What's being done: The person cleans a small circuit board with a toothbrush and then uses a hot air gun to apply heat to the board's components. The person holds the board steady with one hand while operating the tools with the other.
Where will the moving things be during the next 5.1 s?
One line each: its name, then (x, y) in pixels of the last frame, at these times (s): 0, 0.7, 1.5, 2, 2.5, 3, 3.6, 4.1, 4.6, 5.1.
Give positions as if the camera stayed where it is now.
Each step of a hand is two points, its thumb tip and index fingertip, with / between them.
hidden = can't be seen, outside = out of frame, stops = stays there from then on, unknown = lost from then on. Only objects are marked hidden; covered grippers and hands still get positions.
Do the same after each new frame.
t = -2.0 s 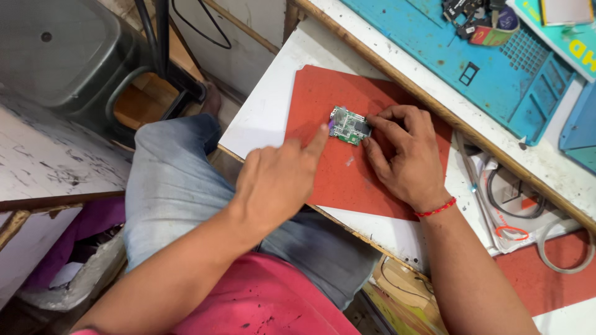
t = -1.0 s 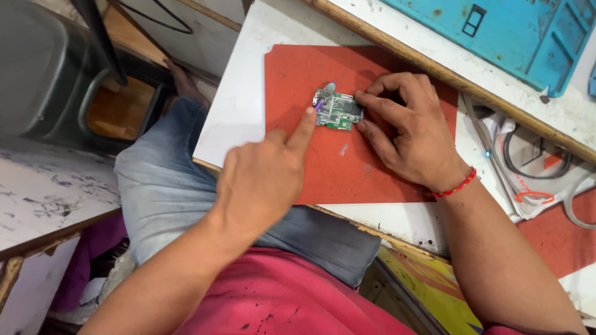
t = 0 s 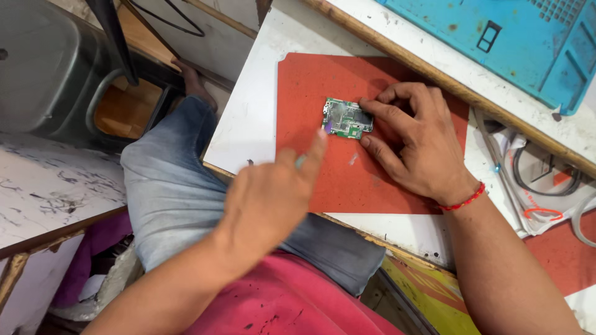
purple and teal toothbrush: (327, 128) (329, 119) (326, 147) (335, 118) (337, 146) (343, 155) (326, 117) (334, 139) (326, 137) (342, 153)
small green circuit board: (347, 118) (348, 119) (347, 121) (346, 120) (348, 124) (350, 129) (354, 127) (349, 130) (348, 130) (343, 131)
left hand: (294, 182)/(316, 142) (295, 183)/(314, 143) (302, 175)/(321, 134) (303, 170)/(321, 135) (289, 177)/(315, 143) (295, 187)/(322, 149) (302, 172)/(321, 135) (304, 181)/(325, 142) (298, 188)/(316, 149) (317, 190)/(337, 148)
right hand: (367, 141)/(366, 106) (369, 139)/(366, 110) (371, 135)/(369, 108) (366, 141)/(367, 112) (367, 140)/(369, 112) (374, 146)/(376, 116) (374, 150)/(377, 120) (373, 149)/(374, 121) (371, 149)/(373, 120) (368, 148)/(369, 120)

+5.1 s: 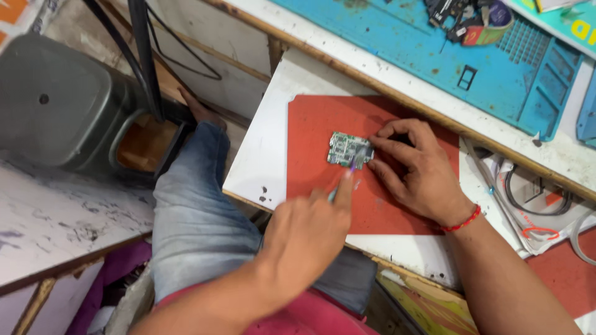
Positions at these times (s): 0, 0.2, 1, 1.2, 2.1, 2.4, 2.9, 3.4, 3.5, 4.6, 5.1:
purple and teal toothbrush: (350, 168) (353, 139) (331, 146) (336, 153) (347, 176) (321, 150) (350, 177) (327, 170) (321, 152) (337, 191) (349, 150)
small green circuit board: (350, 150) (350, 145) (353, 145) (354, 145) (350, 148) (354, 151) (356, 156) (355, 156) (361, 153) (361, 160) (354, 152)
left hand: (331, 204)/(346, 164) (329, 191)/(343, 153) (307, 204)/(326, 163) (312, 197)/(333, 158) (306, 205)/(327, 167) (300, 192)/(313, 154) (308, 201)/(333, 163) (293, 206)/(310, 173) (299, 206)/(314, 170) (320, 214)/(337, 168) (321, 208)/(337, 170)

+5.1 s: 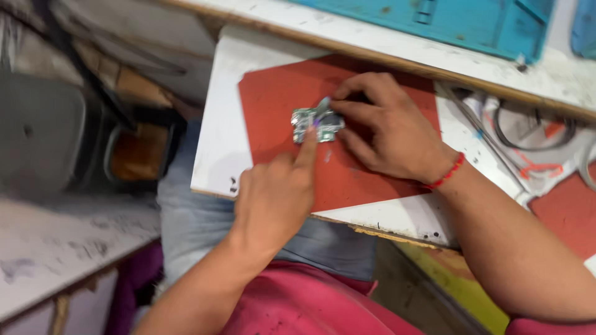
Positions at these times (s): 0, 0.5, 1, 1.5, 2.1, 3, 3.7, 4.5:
purple and teal toothbrush: (315, 123) (318, 155) (294, 142) (302, 141) (293, 139) (321, 104) (319, 143) (303, 142)
small green circuit board: (317, 125) (313, 124) (312, 120) (317, 130) (314, 127) (284, 137) (284, 141) (281, 134)
left hand: (297, 189)/(306, 146) (297, 191)/(309, 153) (280, 188)/(291, 144) (283, 190)/(294, 150) (278, 174)/(286, 134) (287, 159)/(255, 106) (285, 171)/(265, 130) (273, 163)/(256, 121)
right hand: (344, 133)/(335, 107) (341, 125)/(329, 100) (339, 129)/(336, 105) (341, 137)/(340, 109) (339, 137)/(338, 111) (349, 129)/(326, 104) (339, 186)/(316, 151) (327, 176)/(311, 143)

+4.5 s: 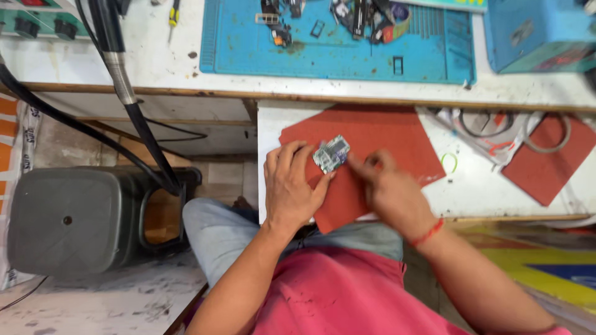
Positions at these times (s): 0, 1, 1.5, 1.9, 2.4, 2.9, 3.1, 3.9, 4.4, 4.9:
purple and teal toothbrush: (344, 158) (344, 159) (342, 166) (340, 157) (326, 168) (338, 155) (329, 163) (311, 150) (343, 164) (342, 148)
small green circuit board: (332, 154) (328, 149) (331, 151) (328, 149) (325, 150) (328, 148) (326, 149) (321, 134) (331, 146) (328, 153)
right hand: (368, 178)/(350, 157) (376, 180)/(349, 156) (364, 196)/(343, 165) (361, 187)/(341, 160) (363, 191)/(336, 164) (366, 181)/(341, 154) (366, 184)/(338, 159) (352, 178)/(325, 155) (379, 195)/(355, 167) (377, 183)/(348, 157)

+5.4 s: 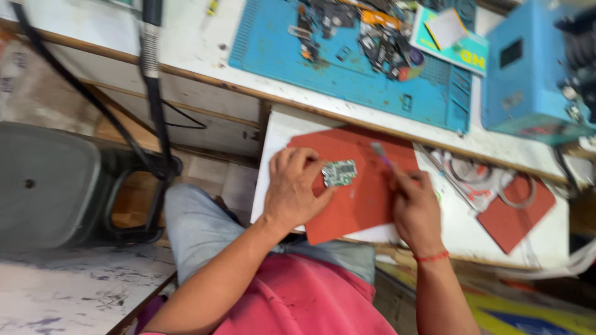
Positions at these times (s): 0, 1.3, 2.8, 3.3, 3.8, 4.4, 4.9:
purple and teal toothbrush: (389, 165) (418, 170) stops
small green circuit board: (339, 173) (353, 178) (344, 178) (339, 173) (340, 173) (342, 175) (336, 170)
black hot air gun with hose: (153, 11) (321, 190) (254, 170) (233, 175) (245, 179) (228, 203) (221, 187)
left hand: (338, 194)/(330, 166) (350, 282)/(335, 260) (297, 167)/(302, 170) (302, 164)/(307, 166) (306, 169)/(307, 170) (306, 172)/(307, 169) (300, 166)/(302, 167)
right hand: (405, 194)/(393, 166) (341, 219)/(363, 193) (362, 185)/(356, 165) (358, 181)/(353, 162) (359, 181)/(355, 162) (361, 179)/(355, 161) (355, 176)/(355, 155)

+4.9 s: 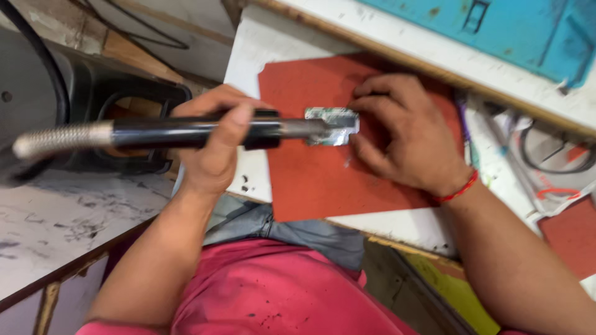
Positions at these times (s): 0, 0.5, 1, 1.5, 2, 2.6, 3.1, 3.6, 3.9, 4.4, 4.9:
small green circuit board: (332, 126) (338, 120) (340, 127) (341, 118) (336, 130) (332, 127) (335, 125) (335, 125) (336, 118) (345, 118) (350, 119)
black hot air gun with hose: (200, 132) (227, 141) (229, 155) (223, 144) (224, 139) (216, 158) (218, 156) (232, 159) (212, 142) (201, 141) (207, 142)
left hand: (250, 115)/(265, 117) (269, 121)/(274, 117) (277, 136)/(279, 122) (273, 136)/(273, 123) (273, 129)/(272, 115) (268, 134)/(268, 119) (263, 144)/(266, 122) (280, 146)/(277, 121) (259, 128)/(260, 115) (246, 122)/(248, 110) (252, 119)/(257, 115)
right hand: (359, 137)/(360, 104) (362, 136)/(361, 104) (366, 135)/(364, 105) (366, 131)/(367, 103) (363, 139)/(360, 109) (362, 140)/(360, 109) (365, 141)/(361, 109) (364, 139)/(362, 109) (364, 134)/(367, 104) (371, 130)/(371, 100) (366, 141)/(358, 100)

